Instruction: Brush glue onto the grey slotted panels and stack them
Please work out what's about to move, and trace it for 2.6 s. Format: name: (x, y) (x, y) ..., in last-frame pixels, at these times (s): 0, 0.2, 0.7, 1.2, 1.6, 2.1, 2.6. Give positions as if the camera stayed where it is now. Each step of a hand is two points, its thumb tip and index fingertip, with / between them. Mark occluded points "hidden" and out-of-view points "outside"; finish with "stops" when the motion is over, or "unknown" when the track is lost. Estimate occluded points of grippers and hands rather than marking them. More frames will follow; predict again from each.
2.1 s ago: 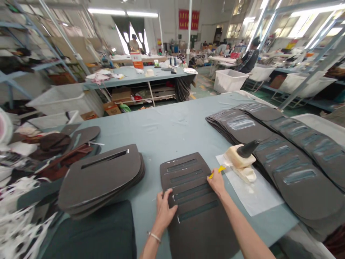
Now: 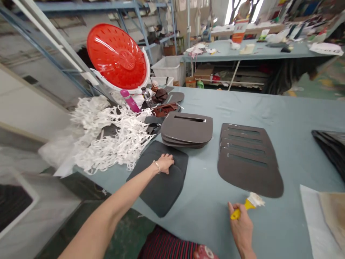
yellow-handled glue brush: (247, 206) (252, 217) (232, 206) (238, 205) (219, 197) (229, 200) (289, 208)
dark green fabric piece: (159, 178) (159, 181) (164, 202) (159, 174) (159, 172) (186, 204) (229, 199)
left hand: (167, 174)/(173, 166) (166, 178)/(171, 173) (146, 187)/(154, 187) (143, 177)/(133, 174) (170, 186)/(171, 187) (172, 188)/(163, 178) (215, 185)/(212, 181)
right hand: (230, 205)/(234, 210) (234, 213)/(237, 217) (216, 210)/(219, 213) (221, 207)/(224, 211) (206, 203)/(208, 207) (217, 206)/(217, 201) (276, 213)/(271, 206)

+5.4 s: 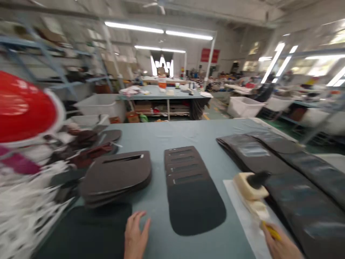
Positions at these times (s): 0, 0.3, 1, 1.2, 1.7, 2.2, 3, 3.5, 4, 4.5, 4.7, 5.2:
yellow-handled glue brush: (268, 228) (201, 202) (82, 156) (120, 149) (137, 178) (127, 186) (97, 157) (146, 158) (141, 161) (154, 170) (193, 188) (224, 186)
grey slotted panel: (117, 173) (117, 173) (117, 173) (117, 173) (117, 173) (117, 173) (117, 173) (117, 172) (108, 174) (113, 202) (148, 208) (193, 209)
left hand: (149, 220)/(145, 214) (109, 195)/(106, 187) (99, 192)/(103, 184) (99, 191)/(103, 183) (98, 190)/(104, 183) (78, 183)/(88, 177) (89, 183)/(95, 175) (107, 171)/(111, 169) (124, 155)/(128, 159) (68, 187)/(84, 172) (115, 197)/(121, 191) (171, 204)/(167, 208)

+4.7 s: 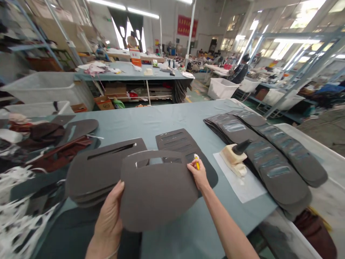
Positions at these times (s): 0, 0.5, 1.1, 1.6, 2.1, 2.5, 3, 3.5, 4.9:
yellow-handled glue brush: (197, 163) (218, 158) (215, 158) (215, 157) (214, 157) (214, 156) (214, 158) (214, 157) (217, 161)
grey slotted panel: (158, 189) (194, 181) (194, 178) (193, 179) (193, 180) (192, 179) (193, 178) stops
left hand: (127, 185)/(130, 179) (177, 181)/(172, 185) (174, 183)/(171, 185) (173, 183)/(170, 185) (174, 183)/(170, 185) (173, 183)/(170, 185) (173, 183)/(170, 185) (173, 183)/(171, 185) (134, 229)/(128, 227)
right hand: (189, 165)/(192, 164) (213, 163)/(212, 162) (210, 161)/(210, 160) (210, 161)/(210, 160) (210, 161)/(210, 160) (211, 161)/(209, 160) (210, 162)/(210, 160) (210, 161)/(209, 160) (209, 167)/(209, 165)

